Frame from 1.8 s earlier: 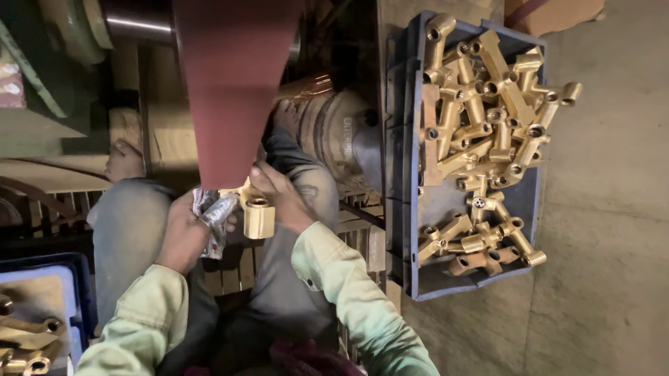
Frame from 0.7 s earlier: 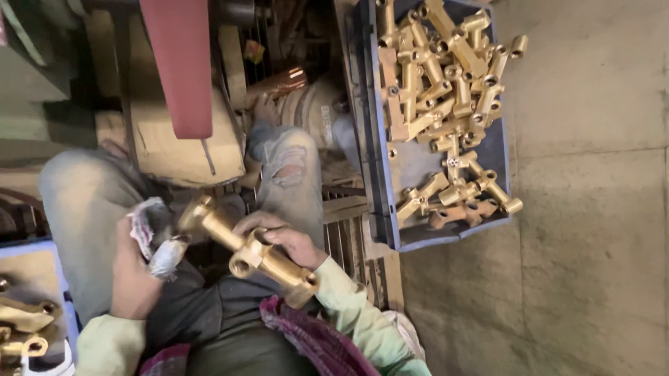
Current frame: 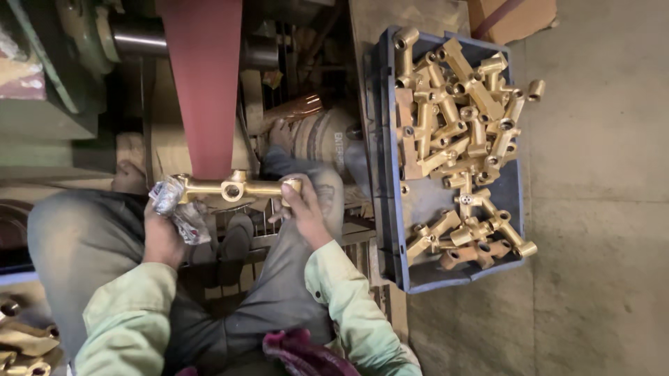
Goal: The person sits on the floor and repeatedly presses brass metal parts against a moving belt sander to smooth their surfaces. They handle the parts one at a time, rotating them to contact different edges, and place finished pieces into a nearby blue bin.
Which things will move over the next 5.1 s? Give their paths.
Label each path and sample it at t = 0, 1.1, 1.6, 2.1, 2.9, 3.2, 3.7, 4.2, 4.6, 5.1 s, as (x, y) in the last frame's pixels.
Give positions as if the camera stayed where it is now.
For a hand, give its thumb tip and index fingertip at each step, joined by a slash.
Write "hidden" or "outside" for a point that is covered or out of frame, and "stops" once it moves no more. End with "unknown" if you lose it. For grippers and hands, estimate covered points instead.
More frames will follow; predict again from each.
brass faucet body: (234, 189) (208, 208) (196, 190) (211, 185) (261, 238) (235, 229) (243, 198) (237, 192) (244, 197) (194, 212)
left hand: (170, 190)/(178, 181) (147, 231)/(137, 206) (146, 202)/(124, 184) (213, 189)/(180, 184) (198, 238)/(203, 226) (171, 243)/(172, 225) (179, 202)/(176, 187) (166, 185)/(168, 178) (204, 182)/(217, 170) (122, 215)/(125, 203)
right hand: (284, 187)/(282, 181) (281, 204)/(271, 189) (255, 173)/(240, 172) (235, 195)/(220, 190) (267, 196)/(249, 199) (294, 223)/(287, 211) (297, 186)/(289, 187) (285, 184)/(285, 182) (235, 207)/(263, 188) (257, 202)/(252, 194)

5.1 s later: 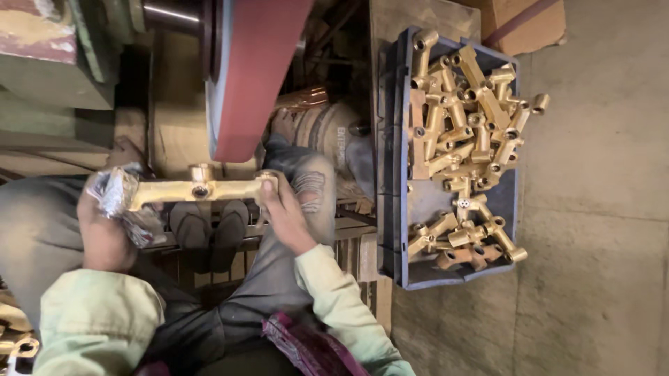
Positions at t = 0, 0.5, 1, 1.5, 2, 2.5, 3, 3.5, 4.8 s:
brass faucet body: (201, 189) (209, 173) (175, 174) (252, 254) (263, 266) (249, 184) (250, 172) (247, 176) (252, 217)
left hand: (124, 186)/(127, 174) (134, 167)/(131, 151) (191, 181)/(146, 159) (182, 281)/(178, 247) (208, 275)/(202, 237) (230, 195)/(232, 179) (229, 186)/(228, 174) (225, 188)/(227, 175) (227, 219)/(225, 204)
right hand: (267, 182)/(260, 175) (271, 162)/(256, 168) (219, 156)/(192, 162) (255, 280)/(239, 254) (256, 293)/(284, 228) (250, 211)/(259, 152) (242, 198)/(246, 170) (245, 179)/(238, 162) (253, 190)/(242, 218)

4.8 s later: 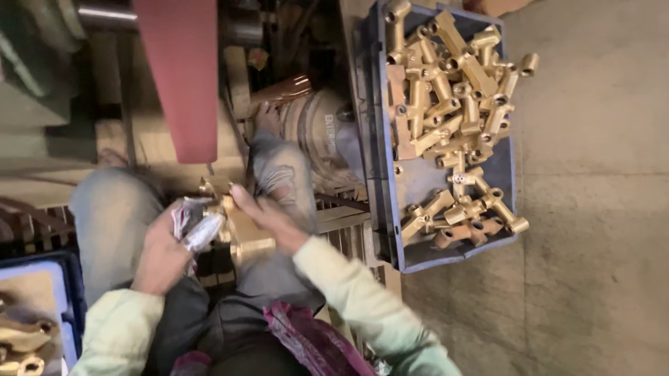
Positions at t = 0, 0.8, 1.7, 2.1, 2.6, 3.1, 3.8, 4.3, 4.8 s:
brass faucet body: (236, 217) (230, 180) (225, 180) (228, 181) (246, 240) (252, 270) (232, 181) (226, 175) (226, 181)
left hand: (210, 221)/(207, 208) (211, 195)/(214, 183) (206, 195)/(209, 182) (196, 203)/(212, 183) (223, 267)/(206, 235) (235, 305)/(219, 261) (204, 204)/(206, 184) (210, 183)/(210, 179) (208, 182)/(211, 186)
right hand: (233, 190)/(229, 220) (226, 199)/(223, 166) (225, 176)/(221, 164) (229, 145)/(225, 182) (251, 234)/(240, 230) (261, 290)/(264, 245) (238, 193)/(243, 171) (228, 167)/(228, 150) (228, 160)/(231, 162)

